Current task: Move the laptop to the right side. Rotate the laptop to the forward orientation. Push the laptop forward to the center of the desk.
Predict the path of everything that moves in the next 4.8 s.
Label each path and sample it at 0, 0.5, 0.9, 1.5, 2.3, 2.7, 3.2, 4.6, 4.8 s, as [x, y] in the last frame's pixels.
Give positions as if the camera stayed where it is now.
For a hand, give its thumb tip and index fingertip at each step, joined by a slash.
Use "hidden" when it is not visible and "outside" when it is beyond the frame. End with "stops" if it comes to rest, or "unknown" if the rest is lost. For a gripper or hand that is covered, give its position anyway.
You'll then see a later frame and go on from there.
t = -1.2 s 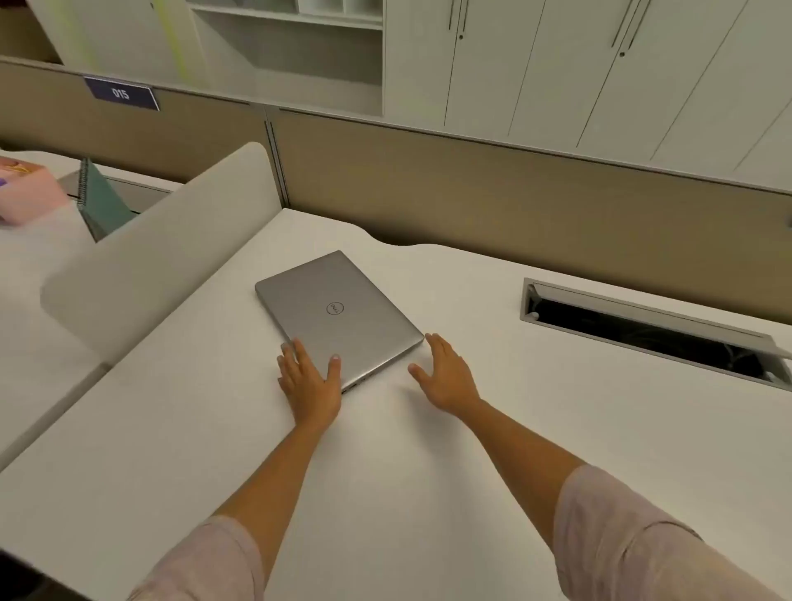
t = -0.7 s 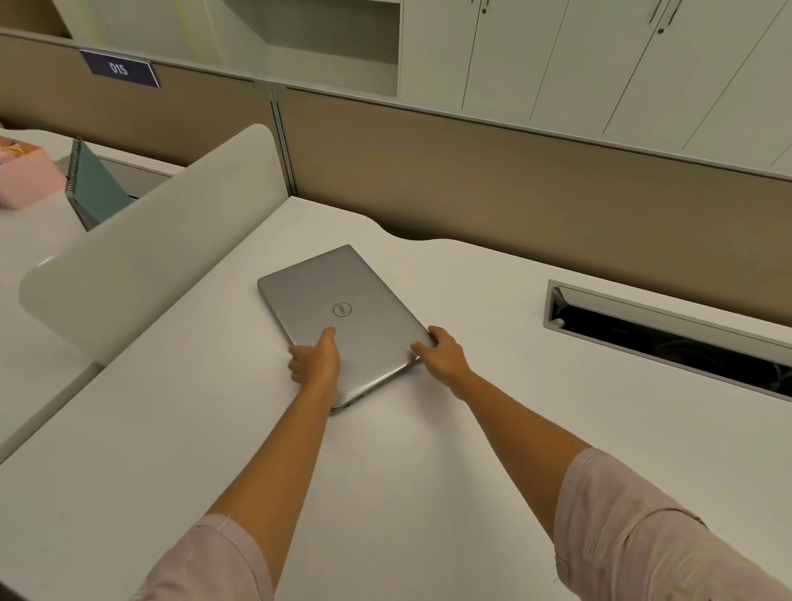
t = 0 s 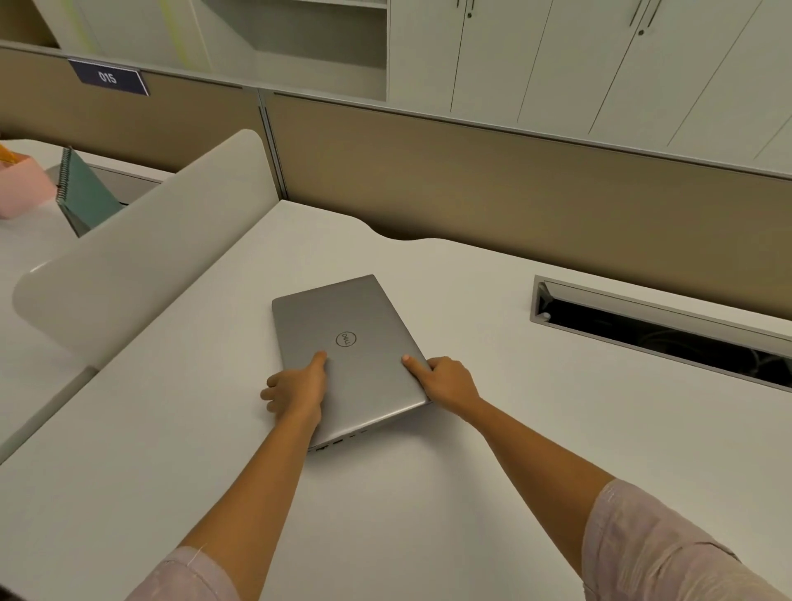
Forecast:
silver Dell laptop: [348, 348] [416, 405] [430, 437] [428, 443] [423, 433] [425, 433] [439, 438] [591, 526] [592, 526]
left hand: [323, 351]/[283, 386] [402, 397]/[341, 409] [414, 425]/[359, 421] [401, 431]/[354, 417] [351, 450]/[309, 476] [363, 465]/[365, 478] [373, 433]/[368, 462] outside/[545, 518] [536, 590]/[521, 534]
right hand: [405, 356]/[430, 387] [465, 452]/[497, 496] [470, 498]/[499, 550] [466, 495]/[505, 546] [480, 376]/[498, 344] [466, 369]/[483, 347] [488, 379]/[514, 362] outside/[621, 538] [618, 600]/[619, 535]

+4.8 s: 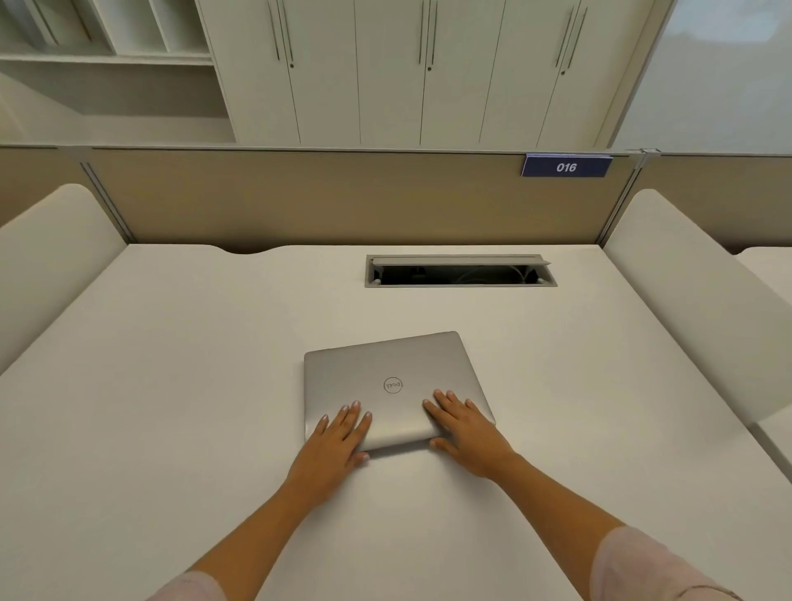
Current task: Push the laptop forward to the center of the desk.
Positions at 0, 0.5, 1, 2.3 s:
silver Dell laptop: [394, 388] [394, 389] [389, 380] [385, 372]
left hand: [369, 444]/[365, 422] [356, 447]/[366, 412] [341, 424]/[357, 391] [342, 422]/[351, 390]
right hand: [431, 436]/[427, 397] [438, 433]/[429, 398] [425, 427]/[420, 393] [420, 424]/[418, 385]

